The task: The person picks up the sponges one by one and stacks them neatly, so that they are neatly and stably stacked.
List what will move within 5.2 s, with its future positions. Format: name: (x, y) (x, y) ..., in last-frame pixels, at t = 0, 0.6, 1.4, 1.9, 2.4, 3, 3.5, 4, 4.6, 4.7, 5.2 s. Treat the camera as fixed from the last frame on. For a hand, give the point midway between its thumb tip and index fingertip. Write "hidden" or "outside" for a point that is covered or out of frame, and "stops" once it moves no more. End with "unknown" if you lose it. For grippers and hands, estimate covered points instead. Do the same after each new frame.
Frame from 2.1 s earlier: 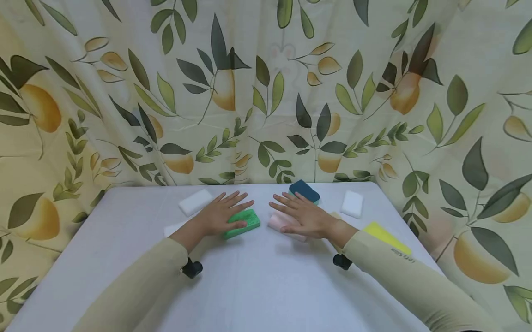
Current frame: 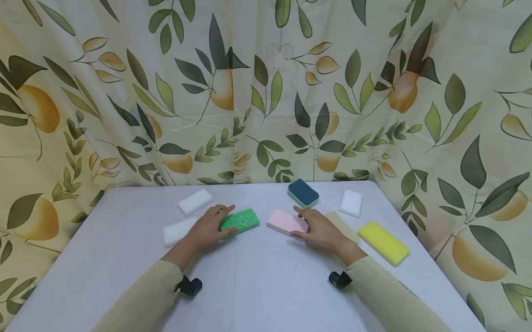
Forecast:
green sponge: (239, 222) (239, 223) (239, 222) (239, 222) (239, 222) (239, 222) (238, 223) (239, 226) (248, 232) (250, 233) (259, 241)
left hand: (246, 216) (246, 219) (245, 222) (246, 223) (245, 223) (245, 223) (245, 224) (245, 227) (254, 233) (256, 234) (265, 241)

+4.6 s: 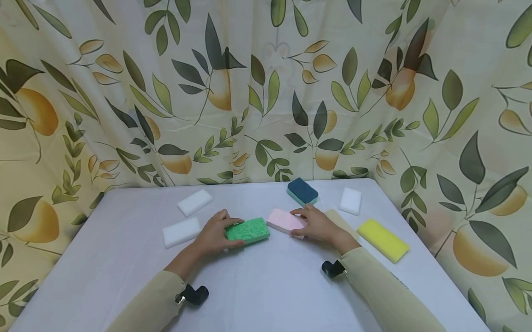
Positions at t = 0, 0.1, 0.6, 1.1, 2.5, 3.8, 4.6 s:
green sponge: (248, 231) (250, 232) (258, 240) (264, 243) stops
pink sponge: (286, 222) (286, 222) (287, 223) (286, 223) (287, 222) (284, 223) (278, 232)
left hand: (254, 232) (256, 233) (265, 240) (270, 242) (265, 242) stops
right hand: (299, 222) (299, 222) (299, 223) (299, 223) (300, 222) (298, 225) (290, 231)

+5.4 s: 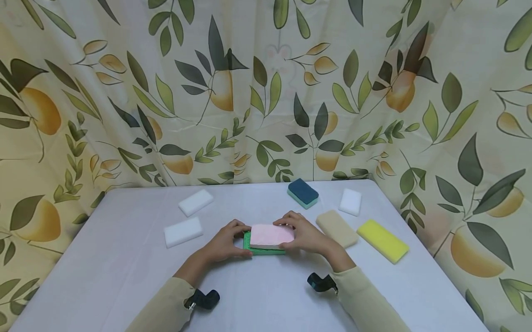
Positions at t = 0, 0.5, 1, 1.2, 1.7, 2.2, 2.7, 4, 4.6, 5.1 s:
right hand: (285, 236) (282, 237) (279, 237) (278, 237) (278, 237) (277, 237) (278, 238) (302, 230) (346, 222) (354, 229)

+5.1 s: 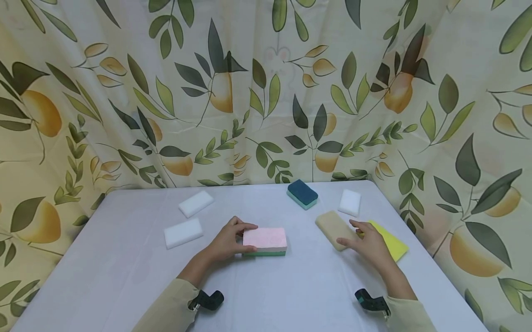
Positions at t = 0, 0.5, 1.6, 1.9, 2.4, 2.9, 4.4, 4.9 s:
beige sponge: (335, 229) (336, 229) (335, 229) (333, 231) (325, 232) (319, 232) (301, 222) (297, 224)
right hand: (353, 230) (352, 233) (352, 232) (349, 233) (342, 233) (334, 232) (316, 221) (313, 222)

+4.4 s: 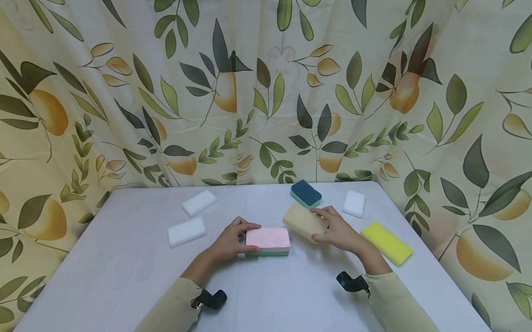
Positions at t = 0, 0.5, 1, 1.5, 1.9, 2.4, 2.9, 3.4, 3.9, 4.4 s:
pink sponge: (268, 239) (267, 239) (268, 239) (267, 239) (265, 242) (262, 248) (267, 249) stops
beige sponge: (304, 223) (301, 224) (295, 224) (291, 225) (284, 228) (277, 232) (272, 233) stops
right hand: (320, 222) (317, 223) (312, 223) (307, 225) (300, 228) (293, 230) (288, 231) stops

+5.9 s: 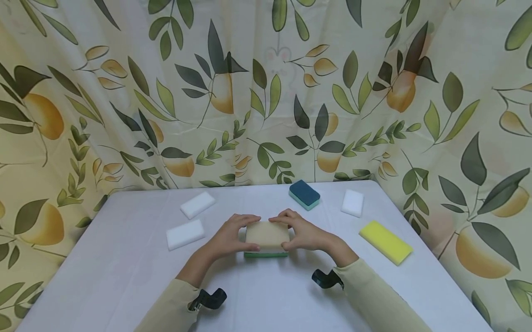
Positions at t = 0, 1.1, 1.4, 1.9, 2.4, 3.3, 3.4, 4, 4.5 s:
right hand: (284, 233) (288, 232) (289, 232) (291, 231) (308, 227) (370, 215) (377, 216) (401, 231) (407, 240)

